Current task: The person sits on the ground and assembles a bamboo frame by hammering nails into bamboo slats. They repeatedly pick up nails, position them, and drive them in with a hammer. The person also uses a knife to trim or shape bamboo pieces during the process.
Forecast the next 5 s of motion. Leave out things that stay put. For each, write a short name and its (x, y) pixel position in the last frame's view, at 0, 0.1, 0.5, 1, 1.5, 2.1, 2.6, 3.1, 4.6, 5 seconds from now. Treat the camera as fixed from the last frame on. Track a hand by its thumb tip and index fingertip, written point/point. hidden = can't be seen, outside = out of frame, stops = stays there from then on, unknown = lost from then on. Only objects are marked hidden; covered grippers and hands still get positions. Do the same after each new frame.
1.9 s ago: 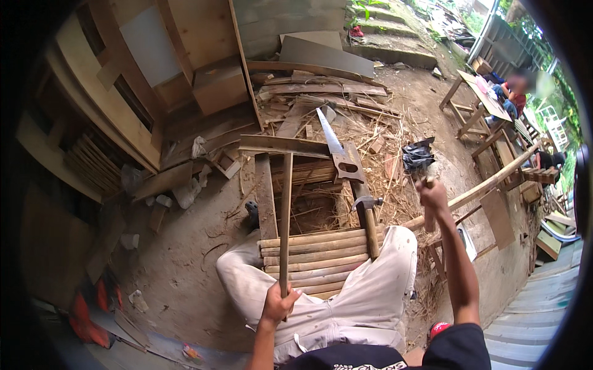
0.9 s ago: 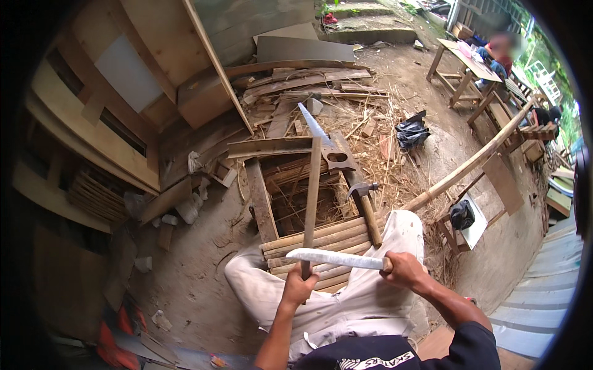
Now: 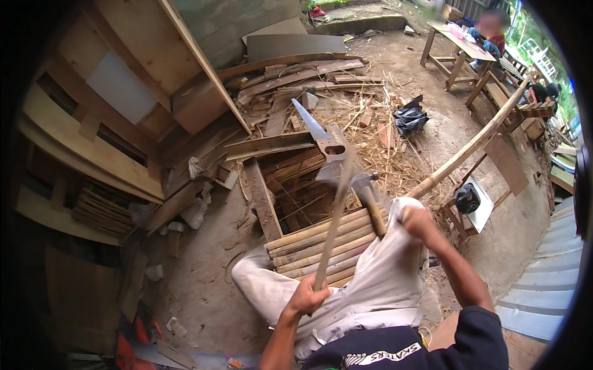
bamboo slat: (335, 222) (371, 248) (311, 198) (293, 229) (303, 214) (333, 219) (300, 193) (284, 217) (310, 203) (329, 190)
machete with wooden handle: (369, 192) (428, 161) (337, 254) (386, 192) (416, 170) (414, 171) (322, 249) (396, 199) (339, 214) (327, 242)
left hand: (332, 291)/(324, 292) (338, 320)/(329, 316) (323, 263)/(319, 267) (310, 282)/(299, 286) (317, 283)/(306, 285) (320, 311)/(328, 287) (314, 256)/(316, 242) (285, 273)/(300, 268) (320, 263)/(320, 258) (328, 264)/(327, 265)
right hand: (400, 217)/(404, 217) (432, 184)/(433, 189) (374, 268)/(380, 257) (400, 218)/(403, 218) (410, 189)/(415, 201) (409, 182)/(412, 191) (358, 263)/(366, 253) (380, 199)/(386, 206) (384, 236)/(388, 229) (374, 225)/(375, 218)

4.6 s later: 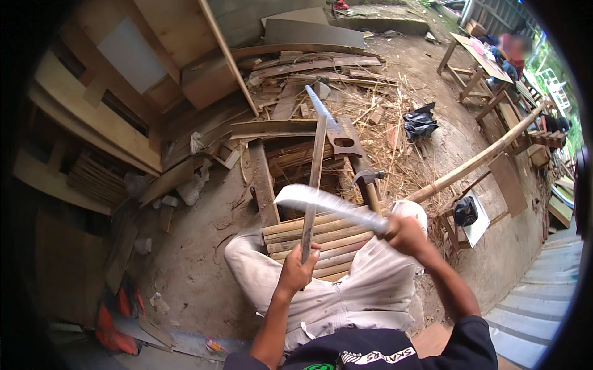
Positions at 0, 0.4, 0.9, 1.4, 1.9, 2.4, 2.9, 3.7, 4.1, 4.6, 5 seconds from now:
bamboo slat: (313, 192) (335, 182) (329, 188) (321, 209) (328, 199) (332, 197) (318, 216) (290, 219) (304, 212) (223, 225) (241, 246)
machete with wooden handle: (341, 207) (325, 234) (331, 222) (408, 176) (338, 221) (332, 222) (421, 158) (395, 151) (330, 187) (345, 215) (326, 210)
left hand: (317, 255)/(317, 250) (325, 257)/(323, 258) (326, 245)/(331, 254) (310, 272)/(312, 278) (315, 255)/(315, 264) (319, 262)/(319, 268) (304, 281)/(308, 288) (275, 292)/(283, 299) (293, 277)/(298, 287) (276, 235)/(278, 229) (294, 239)/(295, 234)
right hand: (383, 235)/(388, 229) (374, 223)/(377, 216) (375, 236)/(381, 231) (407, 189)/(409, 193) (371, 229)/(377, 220) (375, 225)/(377, 221) (416, 177)/(420, 184) (399, 174)/(401, 180) (368, 211)/(369, 210) (336, 234)/(334, 233) (320, 243)/(323, 244)

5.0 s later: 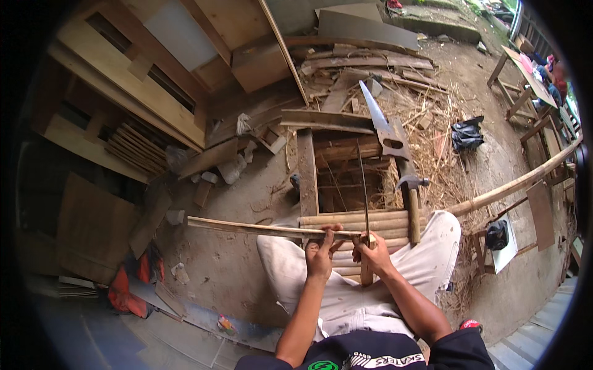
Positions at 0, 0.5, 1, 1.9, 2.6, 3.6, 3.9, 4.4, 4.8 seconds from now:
bamboo slat: (276, 231) (252, 215) (248, 196) (244, 200) (247, 192) (328, 209) (342, 213) (376, 202) (363, 199)
machete with wooden handle: (366, 208) (374, 218) (347, 226) (262, 215) (313, 221) (394, 179) (403, 131) (445, 113) (359, 197)
left hand: (330, 233)/(332, 227) (181, 221)/(209, 215) (186, 207)/(215, 197) (171, 213)/(200, 205) (172, 196)/(203, 192) (332, 206)/(337, 217) (344, 211)/(353, 226) (357, 243)/(362, 243) (353, 218)/(362, 210)
right hand: (355, 240)/(357, 242) (362, 244)/(363, 250) (352, 265)/(360, 254) (301, 255)/(302, 238) (331, 248)/(336, 236) (374, 219)/(381, 219) (372, 193)/(384, 183) (404, 168)/(415, 157) (400, 217)/(405, 213)

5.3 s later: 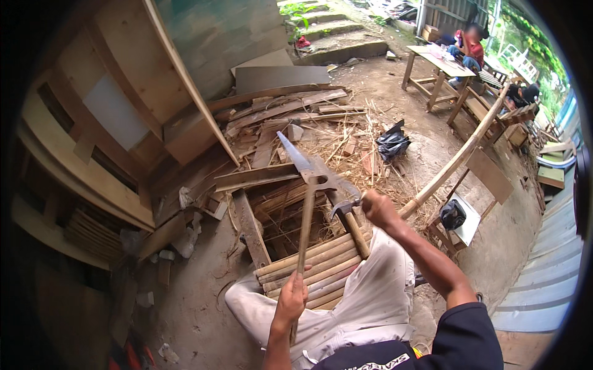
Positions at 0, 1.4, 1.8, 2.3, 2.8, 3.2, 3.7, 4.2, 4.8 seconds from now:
bamboo slat: (301, 259) (290, 259) (279, 267) (282, 266) (286, 270) (280, 272) (273, 266) (260, 249) (282, 217)
machete with wooden handle: (350, 190) (312, 262) (321, 206) (318, 225) (307, 245) (370, 186) (330, 166) (288, 171) (294, 167)
left hand: (301, 277)/(311, 270) (300, 277)/(299, 280) (292, 278)/(290, 281) (295, 284)/(295, 274) (292, 284)/(300, 287) (279, 284)/(289, 278) (271, 271)/(280, 268) (267, 257)/(267, 254) (280, 237)/(278, 238)
right hand: (363, 203)/(366, 203) (352, 242)/(358, 243) (359, 230)/(364, 227) (354, 243)/(359, 235) (351, 245)/(355, 242) (365, 203)/(372, 208) (350, 188)/(356, 183) (307, 174)/(308, 167) (345, 229)/(359, 218)

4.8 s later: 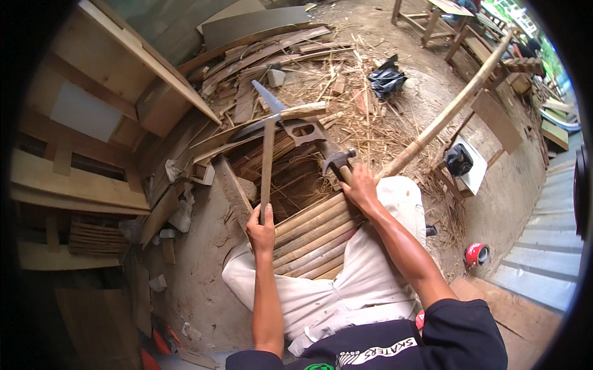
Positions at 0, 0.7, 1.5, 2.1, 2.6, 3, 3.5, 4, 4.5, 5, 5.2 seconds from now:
bamboo slat: (266, 180) (298, 201) (302, 205) stops
claw hammer: (345, 172) (375, 171) (363, 172) (373, 170) (372, 171) (371, 171) (341, 166) (328, 164) (339, 161) (354, 157) (349, 159)
left hand: (267, 205)/(266, 204) (271, 204)/(265, 197) (245, 233)/(248, 232) (247, 234)/(247, 234) (244, 234)/(245, 235) (244, 235)/(245, 236) (283, 219)/(277, 212) (294, 200)/(285, 192) (314, 172)/(313, 171) (348, 145)/(344, 136) (405, 151)/(407, 150)
right hand: (341, 183)/(356, 170) (365, 168)/(374, 163) (360, 170)/(368, 163) (366, 166)/(372, 164) (364, 169)/(370, 167) (364, 169)/(370, 167) (343, 173)/(349, 163) (337, 170)/(336, 160) (338, 172)/(340, 162) (390, 154)/(392, 152) (427, 183)/(427, 186)

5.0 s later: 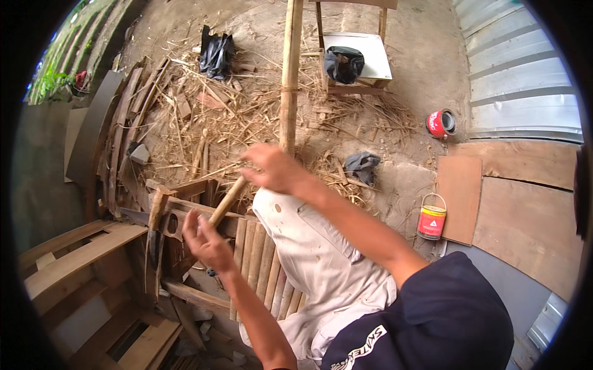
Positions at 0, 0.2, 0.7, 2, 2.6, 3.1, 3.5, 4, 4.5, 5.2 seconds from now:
claw hammer: (223, 205) (222, 212) (222, 212) (222, 212) (222, 212) (222, 212) (224, 205) (234, 221) (279, 223) (290, 227)
small metal nail: hidden hidden hidden hidden hidden (261, 227) (246, 233) (231, 241) (217, 246) (238, 222)
left hand: (201, 219)/(193, 211) (251, 163)/(253, 156) (286, 121)/(291, 119) (286, 119)/(292, 121) (288, 125)/(281, 119) (266, 235)/(259, 224) (222, 271)/(222, 267) (227, 266)/(226, 264) (218, 247)/(215, 244) (237, 219)/(235, 217)
right hand: (246, 172)/(249, 162) (321, 136)/(325, 134) (349, 95)/(351, 95) (350, 75)/(351, 71) (317, 112)/(318, 118) (263, 232)/(267, 227) (226, 219)/(212, 204) (217, 229)/(232, 225) (261, 219)/(268, 223) (274, 220)/(277, 226)

